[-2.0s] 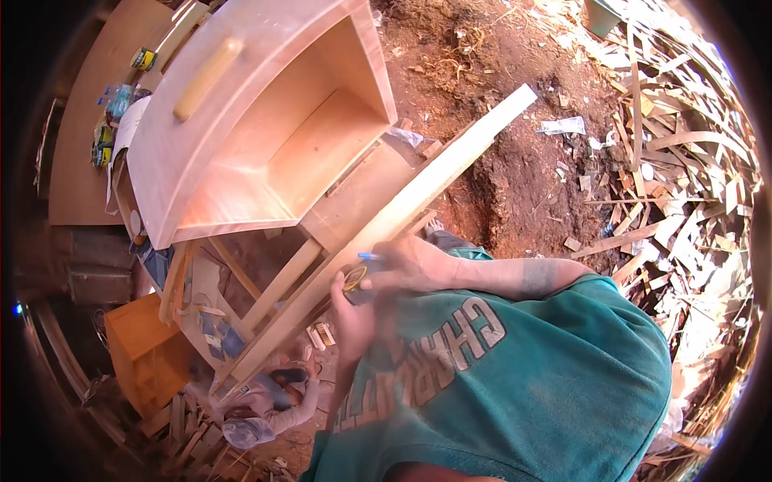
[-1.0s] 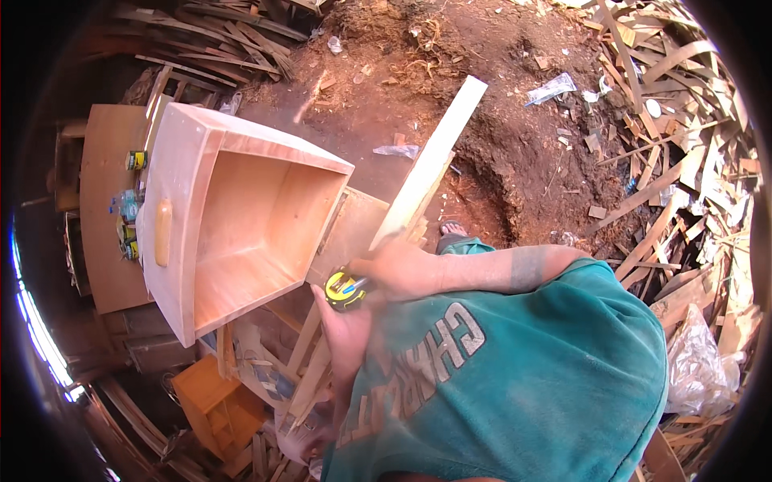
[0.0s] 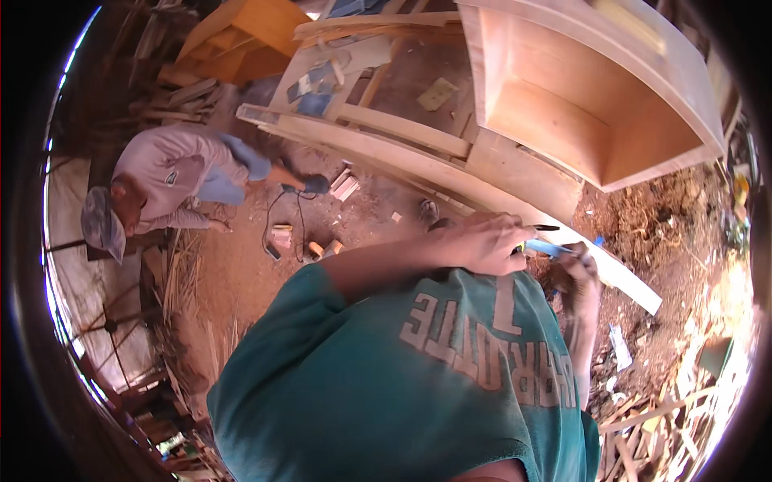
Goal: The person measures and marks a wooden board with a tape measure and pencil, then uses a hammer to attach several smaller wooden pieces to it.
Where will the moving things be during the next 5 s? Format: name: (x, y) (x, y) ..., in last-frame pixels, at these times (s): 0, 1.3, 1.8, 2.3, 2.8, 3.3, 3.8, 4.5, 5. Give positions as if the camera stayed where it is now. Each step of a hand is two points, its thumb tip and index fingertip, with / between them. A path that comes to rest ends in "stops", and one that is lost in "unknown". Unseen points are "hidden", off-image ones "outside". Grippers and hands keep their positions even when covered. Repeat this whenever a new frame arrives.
yellow and black tape measure: (516, 246) (395, 151) (415, 158) (414, 152) (402, 155) (400, 154) (400, 155) (422, 161) (428, 164)
pen with blue cap: (591, 248) (675, 329) (666, 322) (628, 290) (604, 268) (603, 269) (603, 269) (642, 296) (654, 303)
left hand: (522, 257)/(538, 229) (388, 153)/(380, 146) (383, 151)/(376, 144) (383, 148)/(375, 143) (384, 152)/(377, 147) (383, 151)/(377, 145) stops
right hand: (567, 256)/(565, 252) (677, 307)/(664, 303) (661, 287)/(657, 288) (609, 268)/(612, 277) (586, 247)/(590, 260) (586, 246)/(591, 260) (585, 246)/(585, 256) (631, 272)/(631, 288) (642, 276)/(640, 290)

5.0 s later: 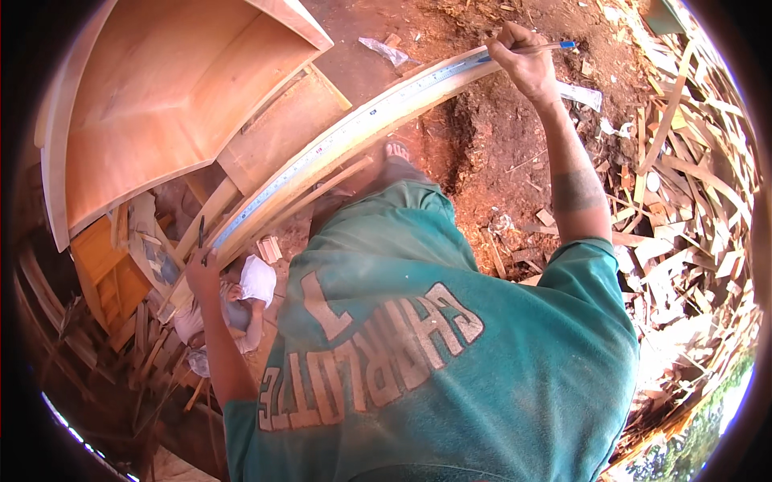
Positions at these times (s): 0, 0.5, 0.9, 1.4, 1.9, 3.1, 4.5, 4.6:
pen with blue cap: (534, 49) (518, 55) (518, 56) (516, 54) (565, 36) (361, 71) (367, 61) (363, 89)
right hand: (484, 43)/(502, 57) (473, 49)/(498, 61) (473, 50)/(496, 63) (473, 51)/(492, 61) (554, 31)/(546, 26) (378, 107)/(380, 95) (320, 76)/(340, 88) (311, 112)/(317, 113)

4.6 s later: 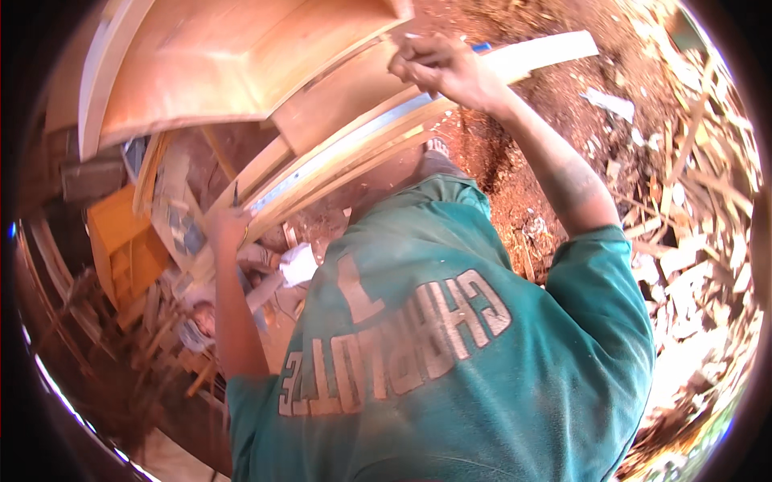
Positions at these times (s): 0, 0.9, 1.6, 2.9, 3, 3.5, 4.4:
pen with blue cap: (449, 54) (427, 105) hidden (346, 147) (341, 150) (341, 158) (370, 113)
right hand: (398, 66)/(399, 72) (384, 122)/(399, 119) unknown

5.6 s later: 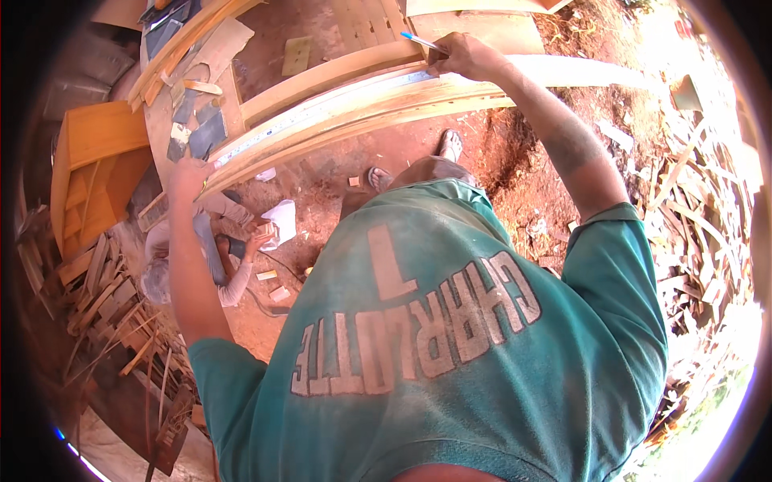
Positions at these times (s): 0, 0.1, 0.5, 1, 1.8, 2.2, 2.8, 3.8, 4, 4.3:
pen with blue cap: (425, 43) (424, 43) (422, 44) (395, 69) (403, 92) (404, 92) (309, 97) (321, 115) (321, 116) (320, 107)
right hand: (432, 71)/(435, 67) (432, 72)/(435, 67) (426, 68)/(432, 63) (360, 66)/(361, 72) (359, 96)/(379, 95) (359, 96)/(378, 94) (278, 114)/(286, 106) (277, 126)/(294, 122) stops

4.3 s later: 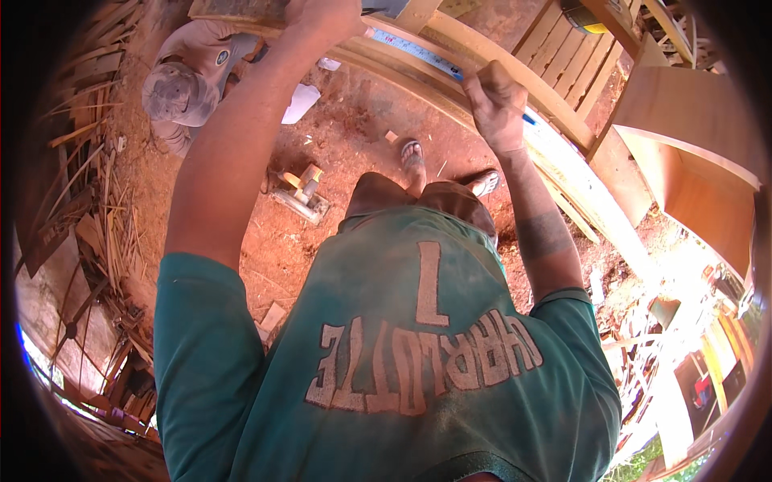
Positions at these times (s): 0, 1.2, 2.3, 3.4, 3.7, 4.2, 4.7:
yellow and black tape measure: (346, 23) outside outside (286, 8) stops
pen with blue cap: (516, 112) (596, 110) (471, 39) (401, 29) (406, 46) (402, 49) (421, 42)
left hand: (351, 23)/(339, 15) outside (312, 8)/(315, 2) (310, 12)/(310, 9) stops
right hand: (466, 74)/(481, 89) (576, 125)/(578, 129) (464, 67)/(468, 66) (372, 20)/(386, 23) (375, 30)/(385, 40) (377, 32)/(385, 44) (391, 26)/(396, 40)

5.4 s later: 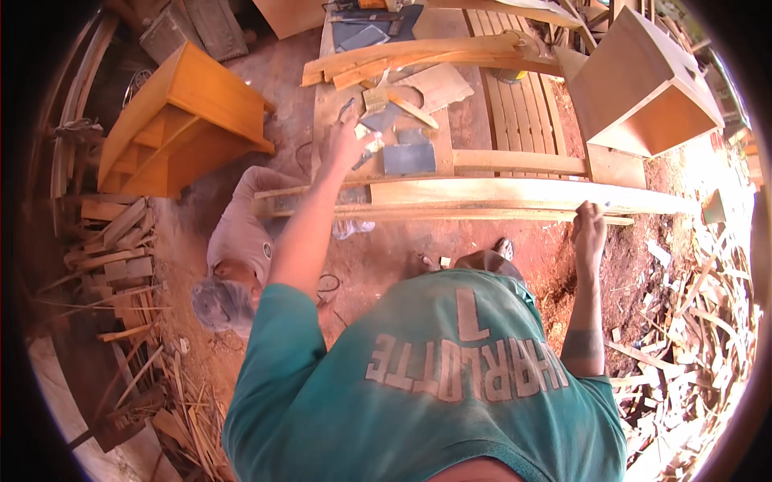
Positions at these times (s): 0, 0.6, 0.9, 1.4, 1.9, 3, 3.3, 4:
yellow and black tape measure: (359, 135) (356, 149) (350, 152) stops
pair of short wooden slats: (404, 63) (404, 63) (404, 63) (401, 70) (414, 60) (404, 105) (400, 102) (378, 103)
left hand: (379, 134)/(356, 116) (365, 146)/(353, 140) (372, 233)/(360, 225) (414, 256)/(406, 252) (409, 246)/(406, 241) (432, 229)/(427, 223) (429, 220)/(424, 216) (442, 240)/(434, 237)
right hand: (588, 203)/(579, 213) (410, 140)/(401, 133) (390, 45)/(389, 49) (424, 64)/(416, 50) (435, 45)/(432, 46) (411, 102)/(400, 97) (412, 90)/(403, 85) (405, 77)/(395, 69)

